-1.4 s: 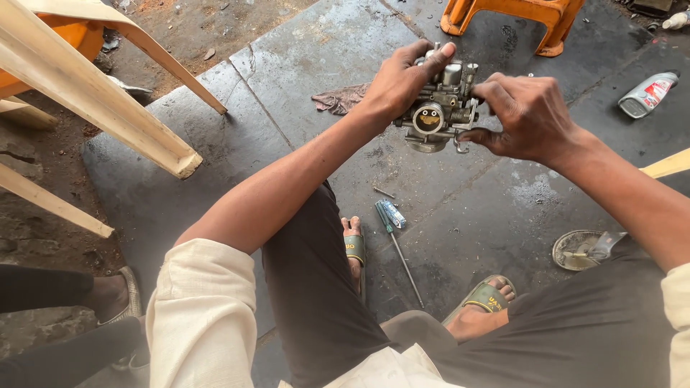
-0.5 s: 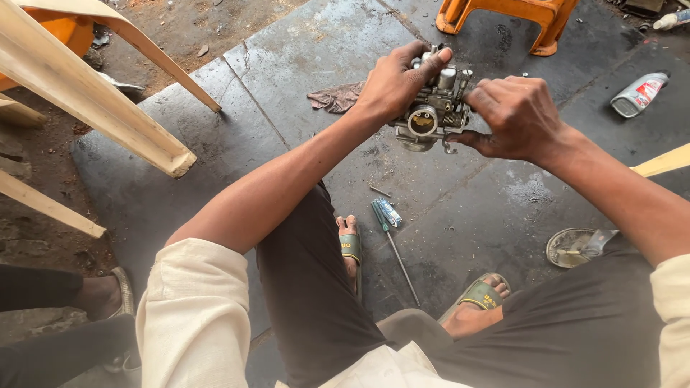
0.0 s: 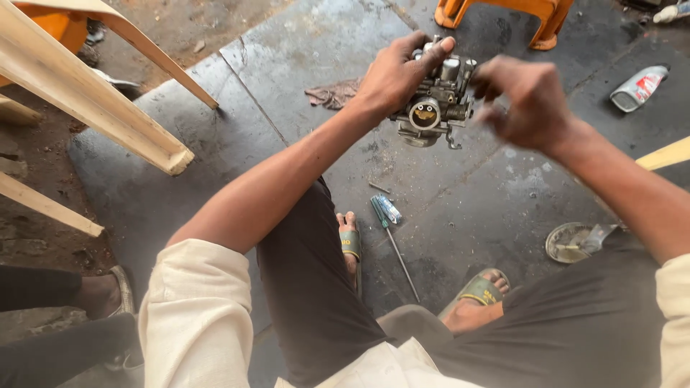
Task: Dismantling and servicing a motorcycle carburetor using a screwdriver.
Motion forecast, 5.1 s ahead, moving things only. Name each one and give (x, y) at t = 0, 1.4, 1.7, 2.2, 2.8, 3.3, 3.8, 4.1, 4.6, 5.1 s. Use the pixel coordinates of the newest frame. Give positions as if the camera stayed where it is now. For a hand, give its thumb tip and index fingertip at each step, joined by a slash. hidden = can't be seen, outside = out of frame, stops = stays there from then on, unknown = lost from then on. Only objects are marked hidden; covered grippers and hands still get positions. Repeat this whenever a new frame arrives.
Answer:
silver metal motorcycle carburetor: (433, 99) (431, 101) (430, 99) (432, 95) (431, 101) (433, 94) (445, 88) (439, 99) (438, 89) (432, 91)
left hand: (449, 46)/(434, 55) (451, 50)/(437, 48) (448, 45)/(437, 44) (446, 43)/(437, 36) (451, 52)/(436, 55) (445, 45)/(434, 49) (448, 43)/(443, 57) (461, 57)/(450, 71) (451, 64)/(444, 48) (445, 63)/(440, 44)
right hand: (469, 121)/(483, 94) (478, 93)/(486, 123) (446, 140)/(480, 104) (489, 91)/(490, 99) (451, 130)/(483, 122) (448, 138)/(476, 102) (462, 116)/(499, 103) (449, 136)/(488, 113) (460, 122)/(479, 120) (485, 81)/(481, 104)

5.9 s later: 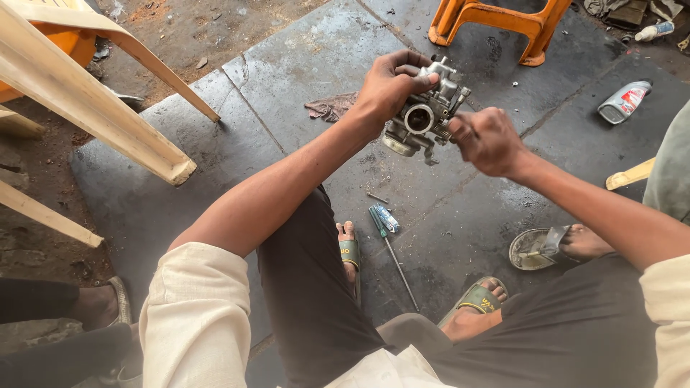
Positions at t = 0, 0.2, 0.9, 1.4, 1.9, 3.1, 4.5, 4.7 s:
silver metal motorcycle carburetor: (425, 108) (429, 103) (435, 123) (433, 110) (438, 112) (471, 127) (482, 138) (480, 136)
left hand: (435, 78)/(430, 68) (436, 73)/(434, 62) (456, 95)/(443, 88) (454, 84)/(436, 60) (442, 73)/(437, 87) (483, 103)/(475, 106) (496, 114)/(481, 102) (494, 114)/(479, 99)
right hand: (453, 127)/(467, 148) (475, 105)/(474, 111) (443, 147)/(491, 127) (459, 126)/(476, 136) (452, 143)/(490, 124) (503, 191)/(520, 133) (491, 180)/(528, 143) (490, 173)/(526, 146)

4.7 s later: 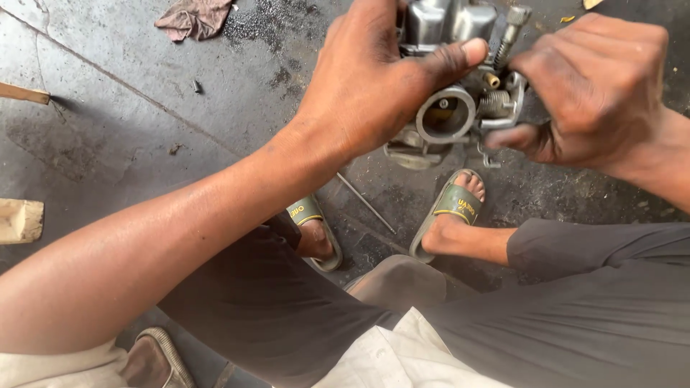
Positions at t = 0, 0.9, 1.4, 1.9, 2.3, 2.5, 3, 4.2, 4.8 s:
silver metal motorcycle carburetor: (453, 84) (417, 64) (393, 45) (391, 34) (398, 36) (397, 46) (404, 44) (403, 52) (403, 64)
left hand: (475, 50)/(438, 16) (445, 34)/outside (407, 16)/outside outside (412, 2)/outside (410, 5)/outside (425, 9)/outside outside outside/(411, 2)
right hand: (482, 143)/(522, 72) (486, 90)/(474, 85) (448, 82)/(467, 65) (449, 29)/(456, 46) (471, 43)/(466, 16) (437, 99)/(471, 32) (459, 107)/(484, 29) (453, 67)/(491, 77) (439, 117)/(492, 71)

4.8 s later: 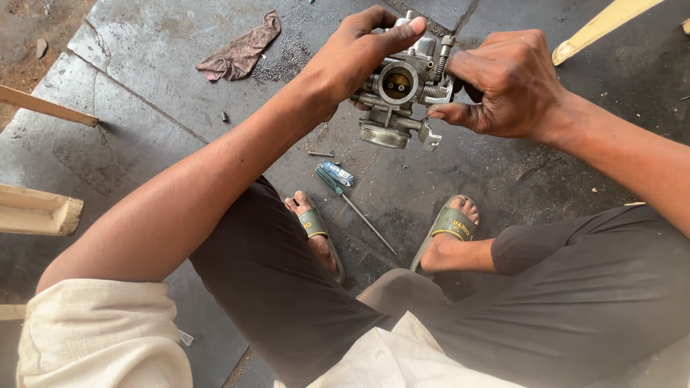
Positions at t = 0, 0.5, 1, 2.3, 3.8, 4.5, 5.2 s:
silver metal motorcycle carburetor: (401, 82) (404, 83) (415, 64) (430, 61) (386, 61) (390, 49) (391, 49)
left hand: (418, 28)/(408, 37) (422, 28)/(413, 36) (424, 18)/outside (429, 38)/outside (393, 32)/outside (398, 30)/outside (400, 38)/outside
right hand: (429, 123)/(473, 90) (426, 121)/(468, 82) (448, 99)/(433, 100) (445, 135)/(498, 90) (418, 67)/(415, 41) (415, 64)/(408, 38) (415, 63)/(406, 39)

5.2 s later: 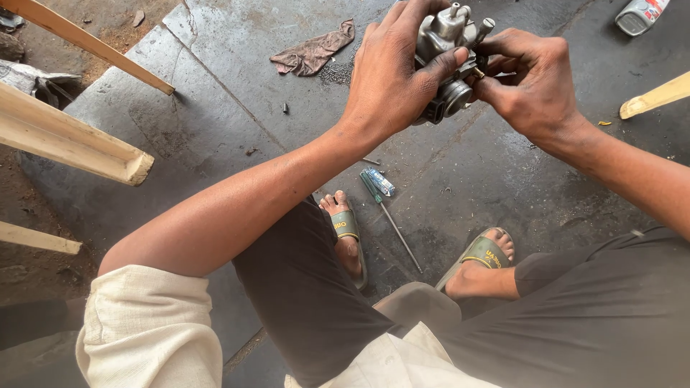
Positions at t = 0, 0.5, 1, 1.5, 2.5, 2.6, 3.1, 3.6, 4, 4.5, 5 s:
silver metal motorcycle carburetor: (450, 63) (450, 62) (455, 62) (456, 61) (449, 75) (450, 74) (451, 72) (454, 64) (456, 68) (458, 64) (476, 73)
left hand: (461, 53)/(445, 6) (464, 56)/(447, 8) (467, 61)/(453, 2) (470, 60)/outside (438, 22)/outside (441, 25)/outside (437, 27)/(451, 1) (448, 37)/outside (450, 37)/outside (458, 44)/(453, 6) (469, 37)/outside
right hand: (470, 79)/(466, 55) (468, 78)/(467, 54) (472, 68)/(474, 46) (480, 63)/(475, 37) (493, 124)/(512, 61) (492, 123)/(512, 63) (493, 107)/(520, 58) (503, 97)/(520, 60) (505, 107)/(527, 58) (519, 84)/(527, 74) (511, 132)/(544, 75)

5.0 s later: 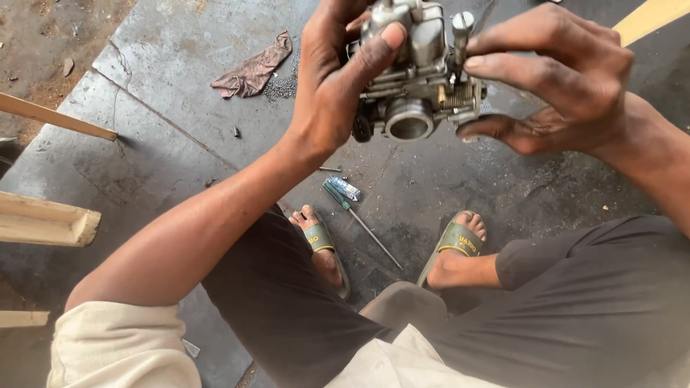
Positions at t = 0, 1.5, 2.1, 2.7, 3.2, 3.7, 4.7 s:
silver metal motorcycle carburetor: (410, 73) (415, 107) (419, 97) (416, 106) (418, 106) (422, 96) (411, 86)
left hand: (392, 41)/outside (419, 82)/(416, 46) (411, 55)/(406, 35) (405, 48)/(408, 47) (408, 48)/(410, 53) (406, 42)/(410, 34) (422, 34)/(416, 29)
right hand: (457, 126)/(476, 65) (470, 152)/(489, 107) (463, 138)/(479, 82) (460, 138)/(476, 80) (458, 137)/(481, 81) (466, 117)/(477, 76) (459, 120)/(469, 65)

